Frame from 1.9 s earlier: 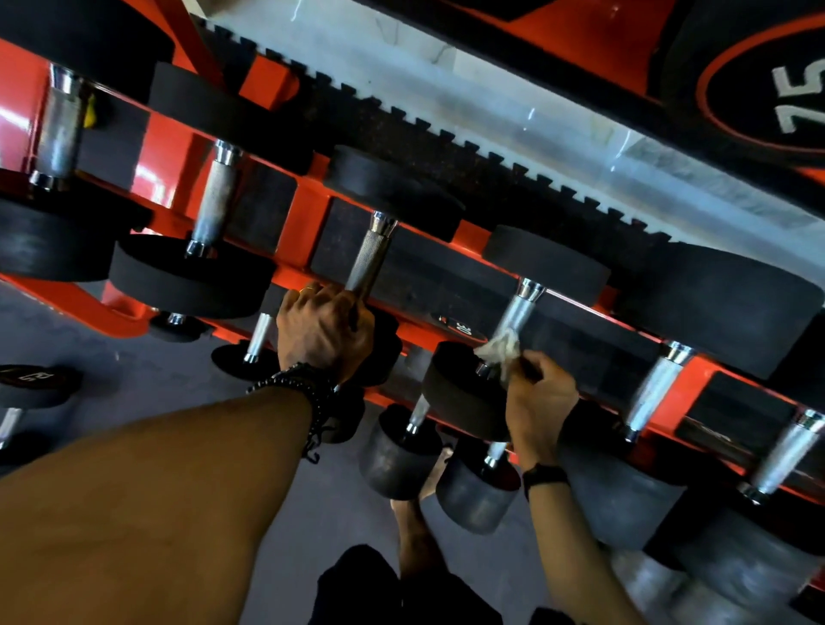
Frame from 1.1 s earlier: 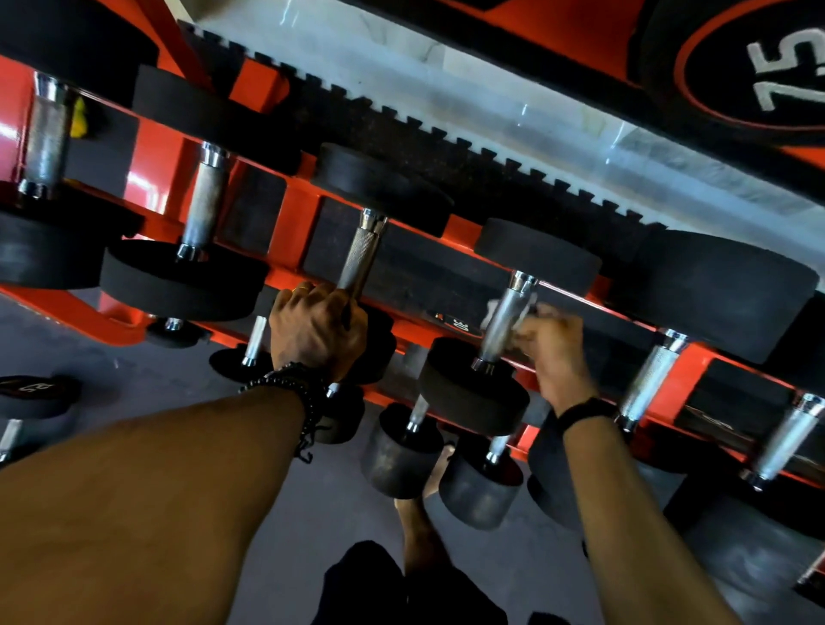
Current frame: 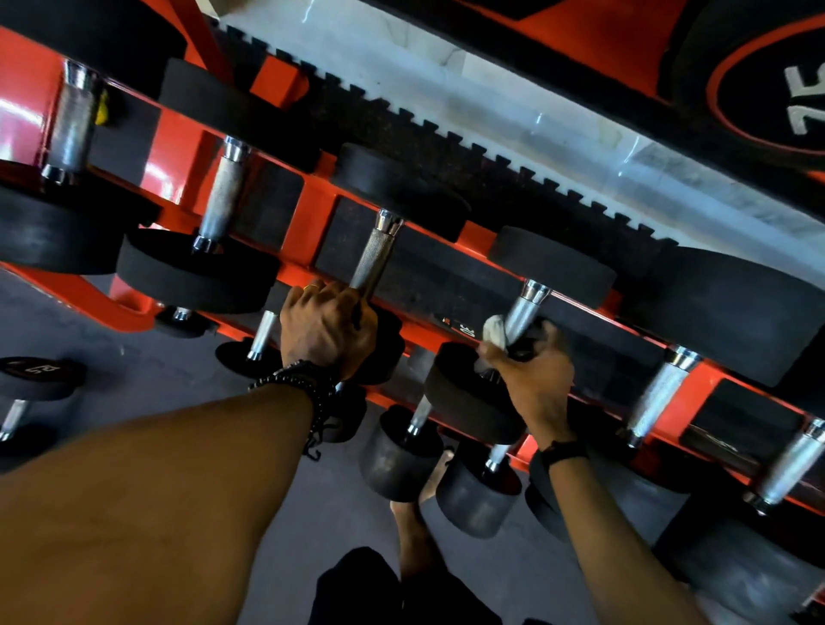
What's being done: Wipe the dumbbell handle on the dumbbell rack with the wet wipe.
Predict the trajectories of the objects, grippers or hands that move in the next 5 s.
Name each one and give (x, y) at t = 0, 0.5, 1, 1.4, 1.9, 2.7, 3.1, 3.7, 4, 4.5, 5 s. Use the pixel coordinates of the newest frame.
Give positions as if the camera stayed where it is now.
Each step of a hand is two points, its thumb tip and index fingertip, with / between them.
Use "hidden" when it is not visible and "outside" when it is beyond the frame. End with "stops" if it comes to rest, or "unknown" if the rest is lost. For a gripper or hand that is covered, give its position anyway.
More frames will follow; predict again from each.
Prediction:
white wet wipe: (496, 334) (501, 341) (536, 313) (536, 313) (492, 334) (539, 305) (512, 295) (511, 299) (524, 297) (520, 286) (525, 323)
right hand: (485, 342)/(520, 327) (521, 333)/(525, 327) (531, 320)/(528, 309) (531, 335)/(521, 329) (503, 349)/(493, 317) (504, 322)/(521, 301) (515, 317)/(524, 300) (511, 285)/(519, 302) (547, 299)/(529, 306) (498, 293)/(518, 291) (483, 316)/(502, 321)

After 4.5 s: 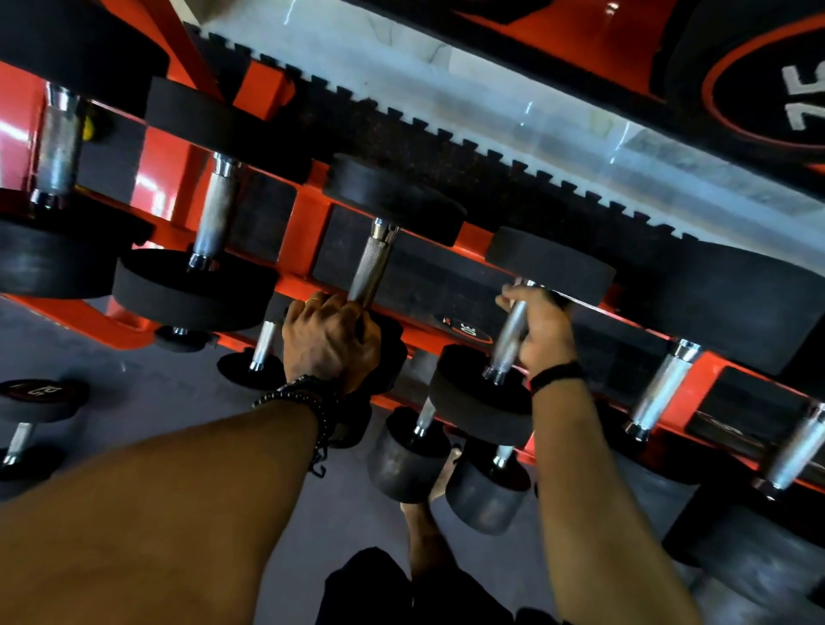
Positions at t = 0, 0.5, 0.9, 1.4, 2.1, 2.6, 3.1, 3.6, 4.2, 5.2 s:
white wet wipe: (520, 286) (527, 324) (521, 373) (405, 293) (391, 290) (388, 291) (390, 314) (346, 319) (342, 303) (385, 274)
left hand: (368, 323)/(355, 335) (368, 323)/(352, 340) (367, 324)/(354, 335) (353, 315)/(350, 335) (192, 240)/(187, 261) (220, 284)/(204, 286) (214, 278)/(199, 282) stops
right hand: (498, 295)/(518, 291) (484, 319)/(503, 323) (528, 371)/(516, 376) (406, 304)/(404, 291) (396, 303)/(402, 296) (390, 297)/(392, 290) (394, 302)/(392, 307) (347, 229)/(360, 267) (312, 294)/(335, 291) (379, 296)/(372, 290)

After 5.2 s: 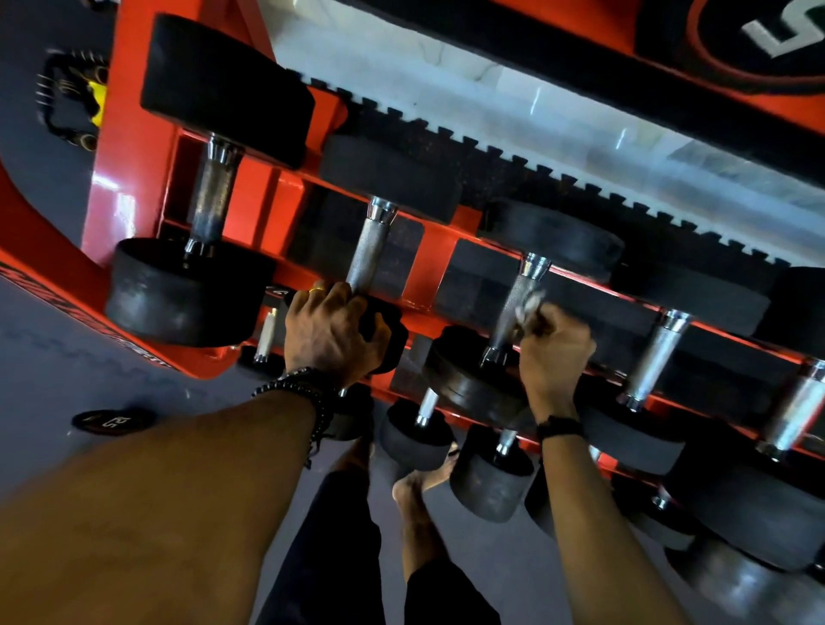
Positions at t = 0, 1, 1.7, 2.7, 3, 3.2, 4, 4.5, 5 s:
white wet wipe: (530, 309) (483, 326) (485, 338) (506, 347) (501, 353) (479, 340) (529, 323) (531, 275) (518, 267)
right hand: (524, 330)/(516, 325) (478, 300)/(483, 299) (489, 334)/(514, 284) (507, 347)/(516, 351) (503, 302)/(503, 329) (520, 273)/(493, 318) (517, 338)/(533, 317) (525, 316)/(518, 281) (497, 287)/(525, 272)

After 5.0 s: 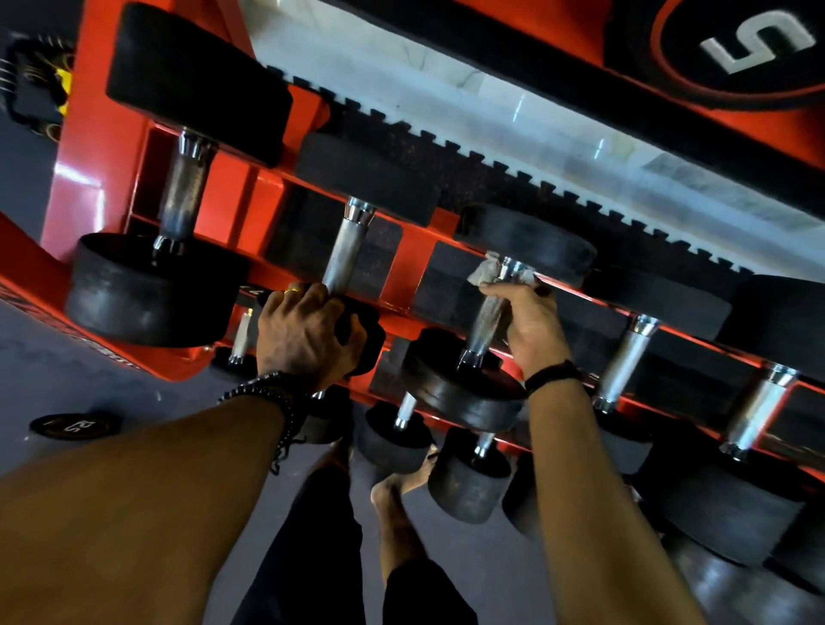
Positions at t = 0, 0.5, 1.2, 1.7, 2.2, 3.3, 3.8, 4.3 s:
white wet wipe: (494, 271) (495, 269) (519, 275) (490, 273) (517, 299) (480, 314) (419, 289) (356, 264)
left hand: (351, 320)/(331, 327) (354, 315)/(334, 322) (353, 315)/(330, 323) (355, 315)/(333, 321) (353, 314)/(331, 323) (359, 349)/(338, 345) unknown
right hand: (473, 291)/(500, 276) (469, 266)/(478, 271) (508, 286)/(515, 284) (468, 264)/(482, 274) (508, 306)/(510, 301) (487, 313)/(497, 307) unknown

